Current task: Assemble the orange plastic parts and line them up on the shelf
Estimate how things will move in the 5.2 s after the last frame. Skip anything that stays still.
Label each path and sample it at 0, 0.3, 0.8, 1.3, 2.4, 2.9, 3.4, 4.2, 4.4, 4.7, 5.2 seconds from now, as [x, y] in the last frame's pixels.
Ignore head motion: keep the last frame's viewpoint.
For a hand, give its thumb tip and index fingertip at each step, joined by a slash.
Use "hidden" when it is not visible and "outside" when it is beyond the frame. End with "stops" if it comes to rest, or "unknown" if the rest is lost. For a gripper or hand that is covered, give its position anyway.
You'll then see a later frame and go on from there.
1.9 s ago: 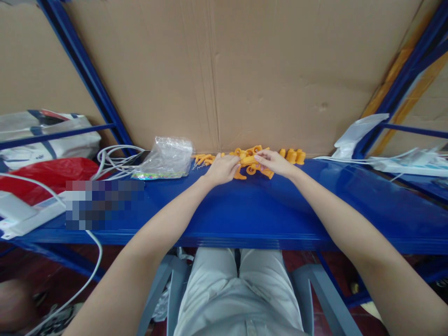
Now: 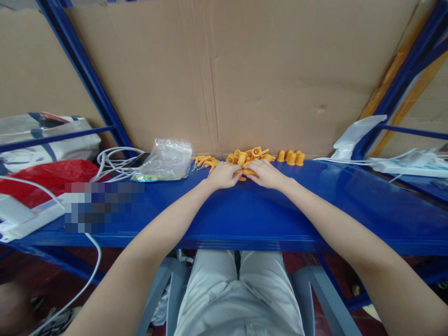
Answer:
orange plastic sleeve: [249, 172] [248, 169] [283, 152] [292, 161] stops
orange T-handle corkscrew: [238, 172] [237, 170] [234, 171] [235, 172] [235, 173] [236, 171] [226, 156] [217, 158] stops
left hand: [240, 174]/[238, 175] [242, 171]/[240, 173] [239, 172]/[235, 174] [239, 173]/[234, 177] [240, 174]/[234, 178] [240, 173]/[237, 175] [227, 163]/[232, 163] [220, 165]/[220, 160] [220, 167]/[220, 161] [220, 164]/[222, 164] [221, 170]/[220, 166]
right hand: [246, 174]/[243, 173] [250, 169]/[244, 169] [280, 155]/[279, 151] [293, 163]/[294, 160] [280, 165]/[278, 163] [281, 164]/[279, 164] stops

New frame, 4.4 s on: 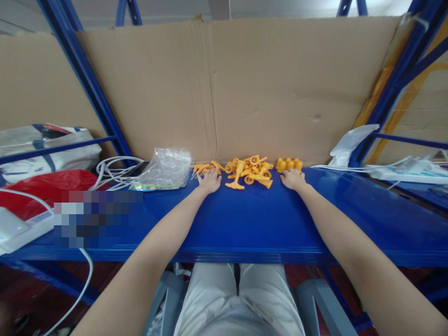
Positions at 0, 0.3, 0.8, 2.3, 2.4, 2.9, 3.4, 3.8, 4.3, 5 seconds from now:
orange T-handle corkscrew: [235, 185] [235, 185] [235, 185] [232, 185] [230, 180] [215, 164] [219, 163] [219, 164] [221, 164] [225, 167]
left hand: [219, 175]/[219, 169] [219, 172]/[221, 172] [220, 179]/[219, 174] [232, 181]/[235, 182] [228, 178]/[233, 179] [220, 173]/[231, 164] [226, 170]/[236, 164] [233, 170]/[235, 166] [233, 170]/[237, 168] [233, 173]/[237, 171]
right hand: [280, 173]/[281, 172] [280, 174]/[281, 172] [280, 173]/[281, 172] [279, 174]/[280, 172] [279, 174]/[279, 171] [281, 168]/[279, 164] [248, 164]/[245, 164] [246, 165]/[248, 166] [246, 164]/[250, 166] [248, 173]/[245, 166]

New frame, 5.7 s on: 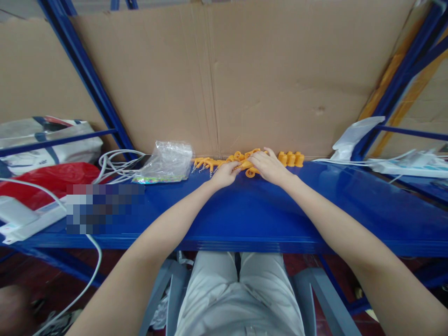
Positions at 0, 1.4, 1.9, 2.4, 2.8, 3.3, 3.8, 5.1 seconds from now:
orange plastic sleeve: [246, 164] [276, 152] [281, 158] [285, 162] stops
orange T-handle corkscrew: [235, 169] [230, 169] [228, 165] [224, 152] [218, 156] [218, 155] [214, 158] hidden
orange plastic sleeve: hidden hidden hidden [229, 161] [229, 161] [229, 161] [229, 161] [224, 140]
left hand: [240, 168]/[243, 170] [235, 172]/[237, 170] [228, 168]/[232, 167] [222, 161]/[225, 157] [222, 168]/[222, 161] [220, 166]/[221, 159] [226, 167]/[226, 162] [227, 143]/[224, 137]
right hand: [254, 164]/[245, 164] [276, 155]/[275, 152] unknown

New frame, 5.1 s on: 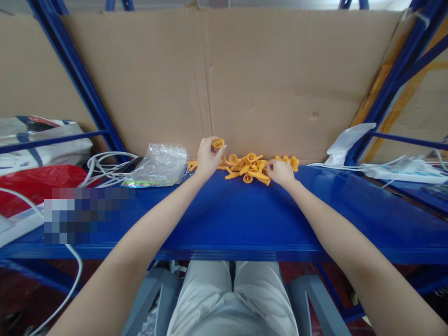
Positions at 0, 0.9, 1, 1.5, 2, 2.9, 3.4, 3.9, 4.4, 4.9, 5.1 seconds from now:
orange plastic sleeve: [218, 144] [239, 165] [239, 165] [240, 165] [242, 172] [279, 156] [294, 167] [288, 168] stops
orange T-handle corkscrew: [212, 149] [221, 163] [221, 163] [216, 159] [228, 168] [220, 168] [212, 160] [215, 158] [211, 158] [210, 161] [209, 162]
left hand: [222, 147]/[219, 141] [229, 167]/[231, 165] [227, 166]/[228, 166] [228, 167]/[230, 167] [233, 173]/[233, 175] [225, 168]/[225, 169] [214, 164]/[217, 164] [213, 167]/[216, 162] [214, 168]/[215, 161] [217, 169]/[216, 165] unknown
right hand: [269, 165]/[267, 168] [241, 169]/[241, 162] [242, 168]/[242, 161] [243, 169]/[240, 162] [241, 175]/[236, 171] [274, 156]/[276, 155] [296, 168]/[295, 165] [294, 170]/[291, 171] [288, 169]/[289, 171] stops

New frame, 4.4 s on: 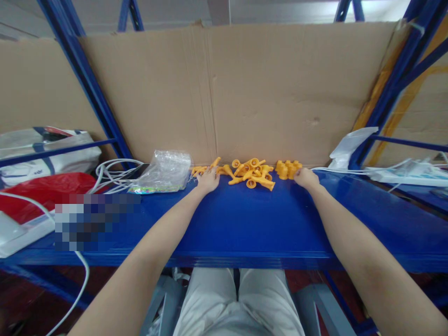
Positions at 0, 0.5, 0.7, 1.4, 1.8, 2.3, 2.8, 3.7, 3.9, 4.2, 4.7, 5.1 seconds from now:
orange plastic sleeve: [227, 169] [227, 169] [227, 169] [229, 172] [233, 162] [242, 163] [251, 168] [250, 173] stops
orange T-handle corkscrew: hidden hidden hidden hidden [234, 158] [221, 157] [230, 161] [231, 167] [232, 167] [232, 167] [236, 173] [235, 176]
right hand: [291, 174]/[293, 176] [292, 174]/[292, 176] [292, 174]/[292, 176] [292, 174]/[293, 175] [295, 172]/[293, 173] [274, 161]/[272, 162] [247, 170]/[245, 165] [247, 175]/[247, 174] stops

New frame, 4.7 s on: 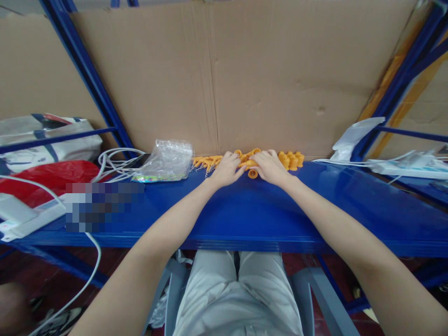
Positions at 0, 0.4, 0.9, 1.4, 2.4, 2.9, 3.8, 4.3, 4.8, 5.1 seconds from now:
orange plastic sleeve: [250, 163] [249, 164] [248, 166] [248, 166] [249, 167] [249, 166] [247, 166] [247, 164] [248, 165] [260, 157]
orange T-handle corkscrew: [238, 163] [237, 166] [234, 172] [239, 168] [240, 170] [239, 169] [233, 172] [233, 172] [236, 168] [234, 166]
left hand: [246, 165]/[241, 168] [248, 164]/[238, 173] [247, 165]/[238, 173] [246, 169]/[239, 171] [246, 169]/[237, 177] [245, 171]/[237, 173] [244, 166]/[233, 173] [246, 164]/[237, 171] [244, 168]/[233, 176] [241, 165]/[232, 174]
right hand: [250, 165]/[249, 163] [250, 164]/[248, 164] [251, 164]/[245, 165] [252, 168]/[246, 165] [253, 167]/[248, 167] [253, 168]/[249, 168] [249, 165]/[245, 165] [252, 161]/[247, 163] [250, 168]/[245, 167] [261, 160]/[257, 157]

